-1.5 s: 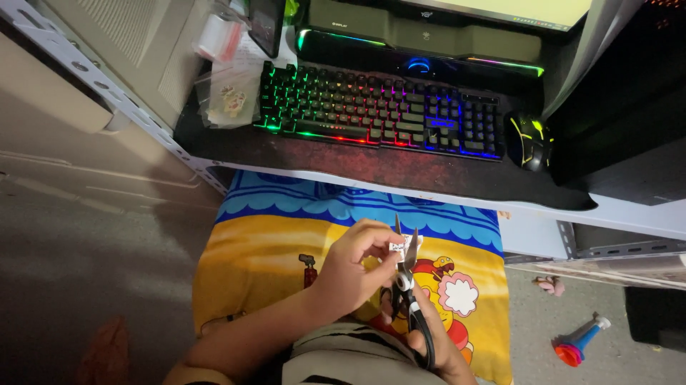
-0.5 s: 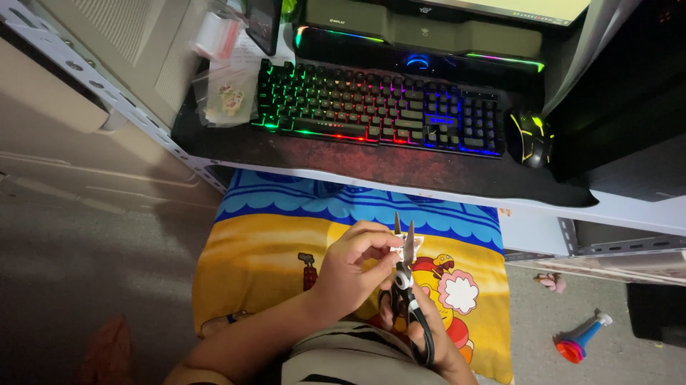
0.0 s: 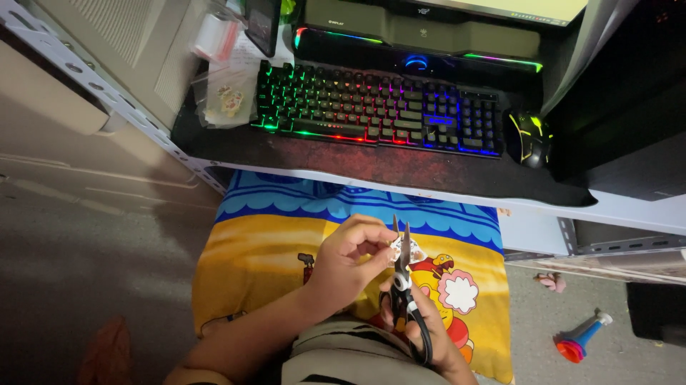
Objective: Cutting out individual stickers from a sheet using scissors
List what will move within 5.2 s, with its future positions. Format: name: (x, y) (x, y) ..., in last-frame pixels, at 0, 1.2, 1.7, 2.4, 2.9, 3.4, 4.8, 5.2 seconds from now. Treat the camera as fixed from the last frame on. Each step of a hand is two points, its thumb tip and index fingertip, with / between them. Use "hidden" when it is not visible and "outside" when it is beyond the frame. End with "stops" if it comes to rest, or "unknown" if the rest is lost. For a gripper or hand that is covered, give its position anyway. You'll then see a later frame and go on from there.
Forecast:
black-handled scissors: (402, 281) (403, 288) (405, 293) (420, 287) (417, 281) (413, 276) (410, 280) (410, 289)
small white sticker sheet piece: (406, 250) (400, 256) (405, 258) (413, 225) (410, 234) (413, 244) (404, 250) hidden
left hand: (392, 252)/(394, 239) (391, 252)/(385, 241) (399, 253)/(412, 254) (402, 224)/(410, 219) (396, 244)/(396, 235) (398, 249)/(399, 244) (395, 251)/(392, 221) (392, 256)/(407, 252)
right hand: (411, 326)/(381, 290) (412, 330)/(386, 298) (402, 321)/(395, 312) (417, 316)/(409, 296) (423, 331)/(392, 280) (418, 327)/(391, 272) (410, 320)/(393, 294) (405, 314)/(400, 298)

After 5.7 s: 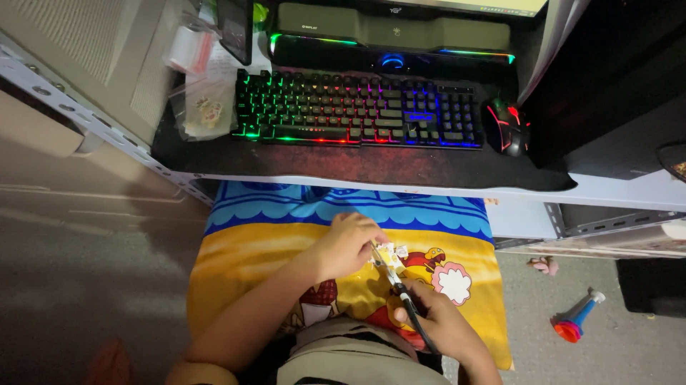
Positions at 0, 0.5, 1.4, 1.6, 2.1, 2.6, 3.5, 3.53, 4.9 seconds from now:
black-handled scissors: (399, 286) (440, 282) (431, 280) (431, 280) (430, 280) (413, 288) (408, 285) stops
left hand: (373, 246)/(387, 248) (374, 264)/(398, 223) (385, 269)/(381, 258) (381, 270)/(379, 259) (381, 266)/(376, 263) (393, 256)/(392, 259) (395, 263)/(394, 268) (395, 263)/(394, 268) (388, 256)/(387, 258)
right hand: (393, 308)/(390, 295) (440, 309)/(429, 289) (428, 303)/(415, 288) (428, 303)/(416, 288) (428, 304)/(416, 287) (428, 329)/(394, 292) (420, 333)/(387, 294) stops

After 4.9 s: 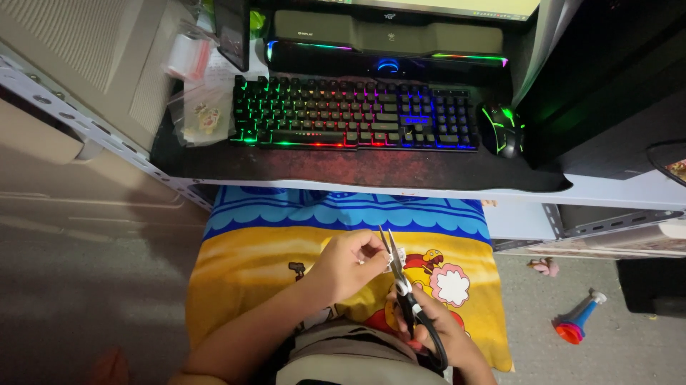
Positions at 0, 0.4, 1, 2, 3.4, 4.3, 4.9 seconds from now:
black-handled scissors: (403, 287) (400, 288) (396, 287) (434, 278) (438, 291) (438, 290) (423, 300)
left hand: (387, 257)/(385, 259) (383, 257)/(383, 261) (379, 253)/(377, 261) (362, 259)/(375, 248) (391, 278)/(398, 266) (370, 264)/(380, 232) (398, 258)/(388, 245)
right hand: (418, 329)/(388, 298) (410, 322)/(385, 309) (405, 316)/(389, 309) (434, 300)/(418, 295) (435, 308)/(432, 306) (435, 306)/(430, 302) (426, 322)/(420, 320)

